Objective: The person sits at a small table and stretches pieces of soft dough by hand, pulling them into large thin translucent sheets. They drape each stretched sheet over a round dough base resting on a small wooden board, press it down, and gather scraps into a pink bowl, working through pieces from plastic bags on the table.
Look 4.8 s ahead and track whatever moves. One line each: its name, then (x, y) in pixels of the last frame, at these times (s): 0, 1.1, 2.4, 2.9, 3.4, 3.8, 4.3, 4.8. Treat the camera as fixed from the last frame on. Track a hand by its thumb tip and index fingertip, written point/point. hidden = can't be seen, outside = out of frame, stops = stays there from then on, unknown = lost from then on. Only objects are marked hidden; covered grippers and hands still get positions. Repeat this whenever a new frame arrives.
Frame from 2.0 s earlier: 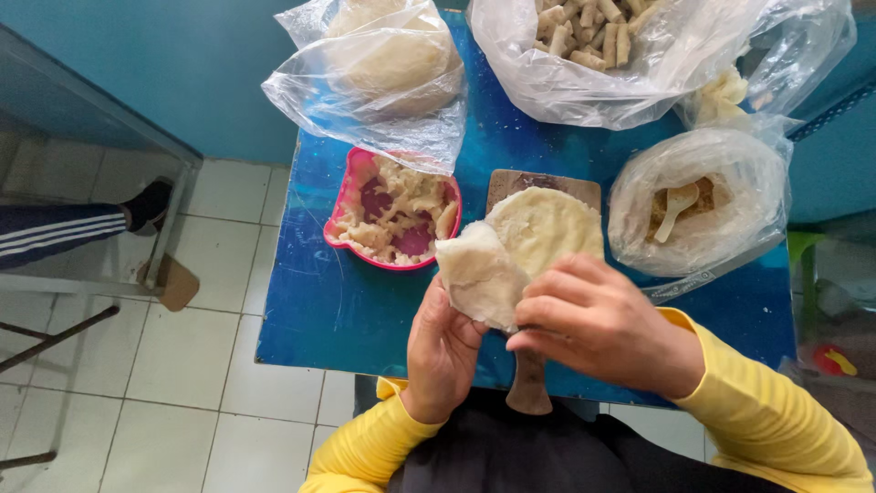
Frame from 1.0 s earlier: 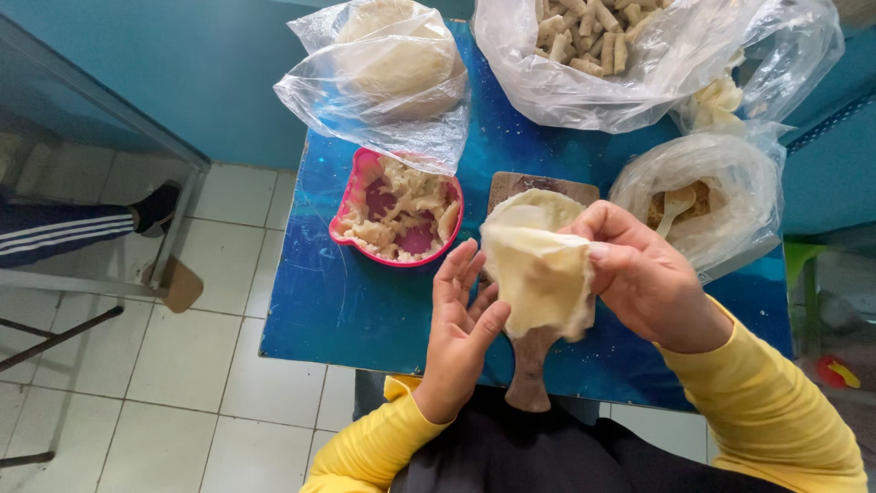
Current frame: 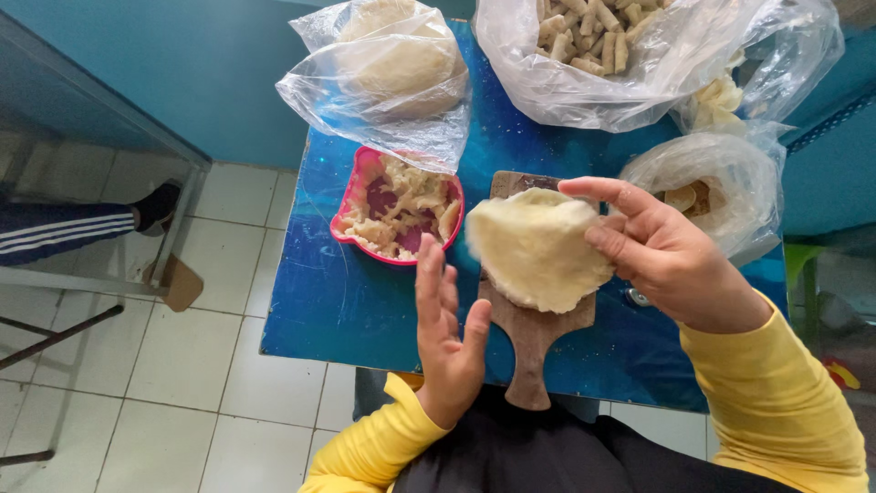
thin round dough wrapper: (538, 253) (524, 272) (540, 251) (541, 255) (512, 254) (520, 280) (529, 284) (533, 280)
left hand: (478, 303)/(433, 260) (505, 283)/(510, 274) (543, 280)/(516, 213) (530, 251)/(531, 261) (536, 281)/(523, 272) (535, 312)/(515, 290) (465, 261)/(499, 257) (485, 263)/(492, 270)
right hand: (596, 234)/(564, 189) (534, 297)/(534, 284) (576, 234)/(576, 228) (539, 206)/(539, 188) (538, 270)/(523, 236) (541, 302)/(525, 272) (598, 279)/(553, 259) (616, 281)/(566, 259)

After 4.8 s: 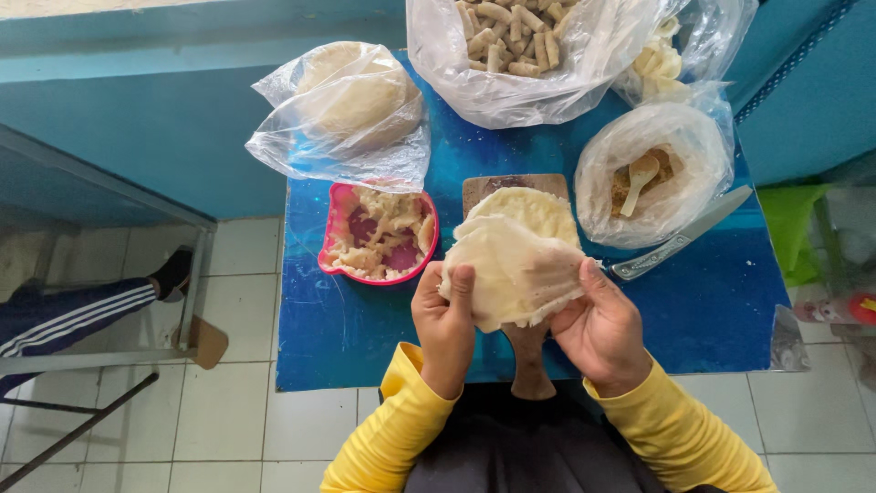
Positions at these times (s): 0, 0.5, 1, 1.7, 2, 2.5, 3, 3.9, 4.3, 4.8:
thin round dough wrapper: (513, 274) (519, 302) (514, 309) (513, 309) (499, 292) (406, 295) (377, 321) (547, 242) (524, 237) (515, 226)
torn dough wrapper: hidden hidden hidden hidden (556, 300) (599, 291) (573, 158) (658, 63) stops
left hand: (464, 267)/(474, 272) (514, 297)/(499, 275) (504, 290)/(492, 277) (484, 274)/(481, 275) (444, 272)/(453, 276) (346, 267)/(367, 279) (336, 286)/(357, 285) (520, 203)/(519, 189) (490, 219)/(490, 202) (452, 206)/(466, 186)
right hand: (591, 260)/(541, 248) (547, 292)/(537, 272) (546, 293)/(519, 266) (566, 284)/(534, 277) (591, 275)/(551, 266) (665, 251)/(626, 244) (602, 182)/(572, 168) (567, 235)/(540, 207) (549, 228)/(543, 220) (530, 292)/(530, 278)

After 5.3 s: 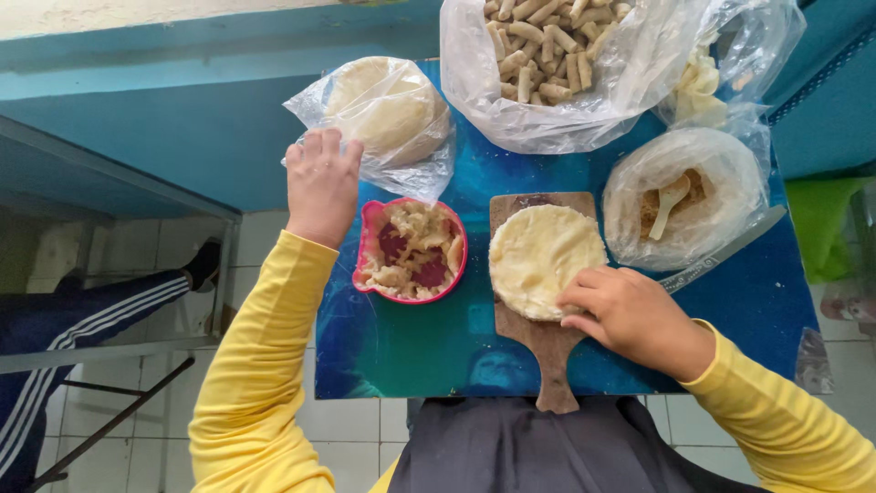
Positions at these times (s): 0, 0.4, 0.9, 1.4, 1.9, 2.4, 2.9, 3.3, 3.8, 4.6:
clear plastic bag of wrappers: (379, 125) (369, 99) (392, 132) (375, 113) (374, 113) (377, 114) (373, 113) (380, 113) (386, 114) (388, 113)
left hand: (350, 159)/(354, 146) (428, 132)/(411, 131) (350, 159)/(355, 156) (381, 167)/(364, 143) (369, 184)/(378, 172) (362, 188)/(372, 177) (350, 191)/(364, 171) (346, 138)/(341, 122) (362, 125)/(356, 134) (368, 137)/(356, 133)
right hand: (564, 323)/(561, 302) (458, 203)/(467, 170) (433, 237)/(423, 227) (394, 151)/(385, 132) (373, 133)/(353, 108) (384, 147)/(373, 129) (359, 136)/(354, 106) (386, 138)/(383, 130) (444, 122)/(444, 122) (430, 108)/(426, 110)

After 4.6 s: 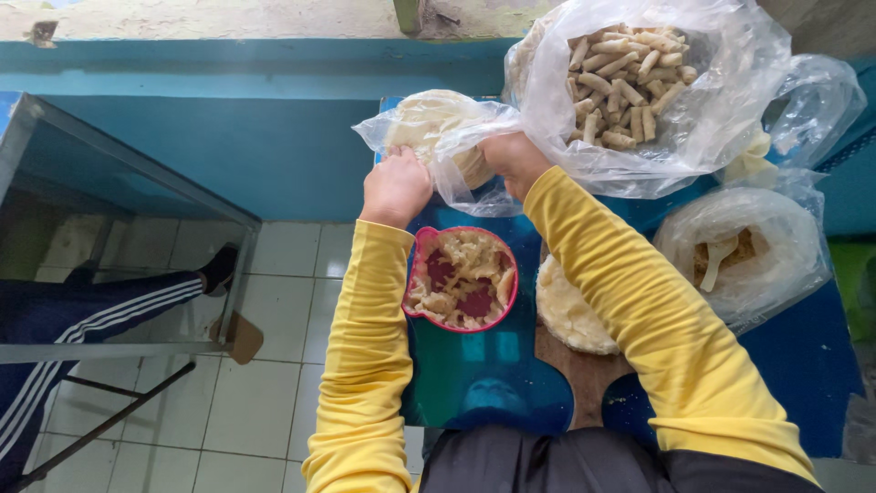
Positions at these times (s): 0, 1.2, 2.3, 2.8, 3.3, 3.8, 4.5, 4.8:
small stack of dough wrappers: hidden hidden (434, 128) (438, 138) (506, 212) (682, 270) (665, 264) (589, 307)
left hand: (418, 163)/(406, 159) (415, 174)/(413, 152) (389, 130)/(376, 107) (373, 131)/(371, 133) (362, 131)/(359, 137) (508, 211)/(504, 211) (586, 254)/(616, 244) (519, 258)/(596, 265)
right hand: (481, 142)/(475, 143) (458, 125)/(457, 114) (456, 91)/(438, 94) (450, 105)/(434, 102) (542, 206)/(521, 186) (727, 277)/(696, 250) (670, 304)/(676, 250) (630, 316)/(629, 280)

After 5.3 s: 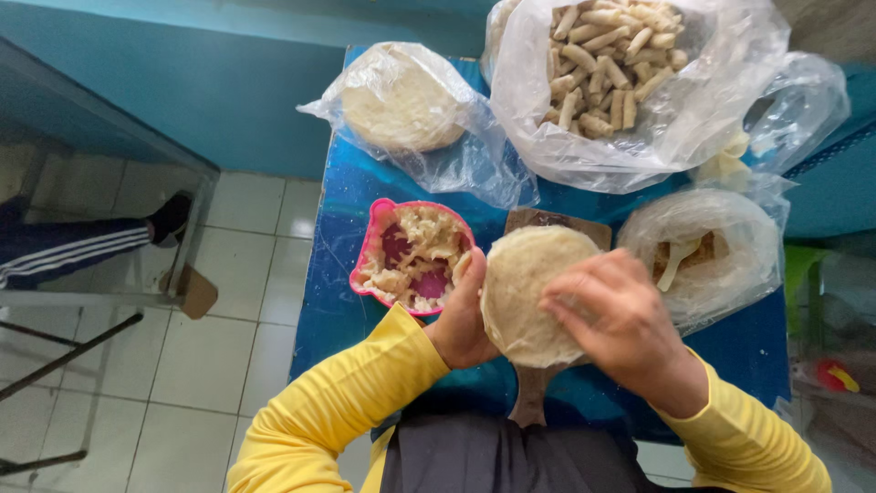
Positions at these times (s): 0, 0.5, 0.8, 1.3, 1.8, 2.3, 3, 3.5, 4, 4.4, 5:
small stack of dough wrappers: (542, 294) (529, 272) (521, 269) (531, 264) (561, 296) (525, 263) (517, 260) (523, 263) (523, 265) (527, 263) (520, 259)
left hand: (475, 248)/(553, 256) (512, 304)/(547, 264) (484, 283)/(535, 247) (443, 254)/(537, 230) (455, 240)/(544, 244) (447, 251)/(543, 255) (468, 281)/(537, 271) (514, 318)/(544, 299) (519, 337)/(550, 312) (520, 313)/(540, 304) (515, 302)/(531, 284)
right hand: (550, 305)/(553, 292) (534, 304)/(539, 294) (535, 337)/(522, 308) (515, 338)/(536, 240) (627, 257)/(592, 233) (507, 327)/(514, 304) (521, 307)/(521, 294) (527, 310)/(523, 298) (525, 316)/(528, 303) (532, 306)/(526, 296) (537, 294)/(531, 289)

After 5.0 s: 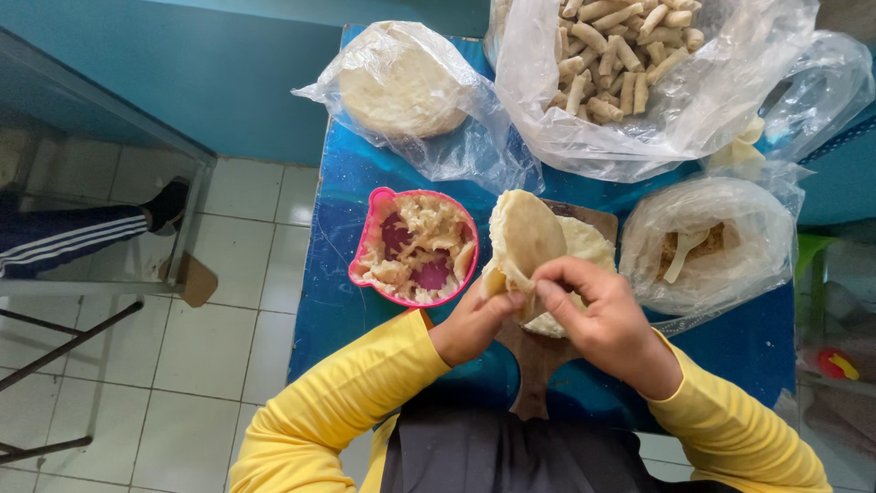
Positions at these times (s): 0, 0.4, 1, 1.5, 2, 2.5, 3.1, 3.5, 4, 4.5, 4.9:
small stack of dough wrappers: (524, 251) (530, 256) (531, 259) (529, 258) (528, 260) (521, 260) (525, 286) (521, 288) (544, 297) (544, 335) (548, 295)
left hand: (518, 295)/(535, 277) (527, 303)/(539, 303) (528, 290)/(546, 301) (535, 306)/(548, 300) (518, 300)/(536, 302) (507, 292)/(526, 292) (510, 322)/(530, 307) (518, 315)/(539, 299) (531, 331)/(541, 279) (481, 355)/(543, 312) (546, 318)/(553, 281)
right hand: (543, 288)/(536, 282) (544, 286)/(540, 273) (542, 287)/(537, 285) (541, 294)/(529, 285) (541, 297)/(542, 280) (550, 285)/(539, 269) (565, 307)/(556, 297) (565, 304)/(556, 295) (572, 305)/(560, 283) (575, 316)/(564, 297) (554, 322)/(546, 299)

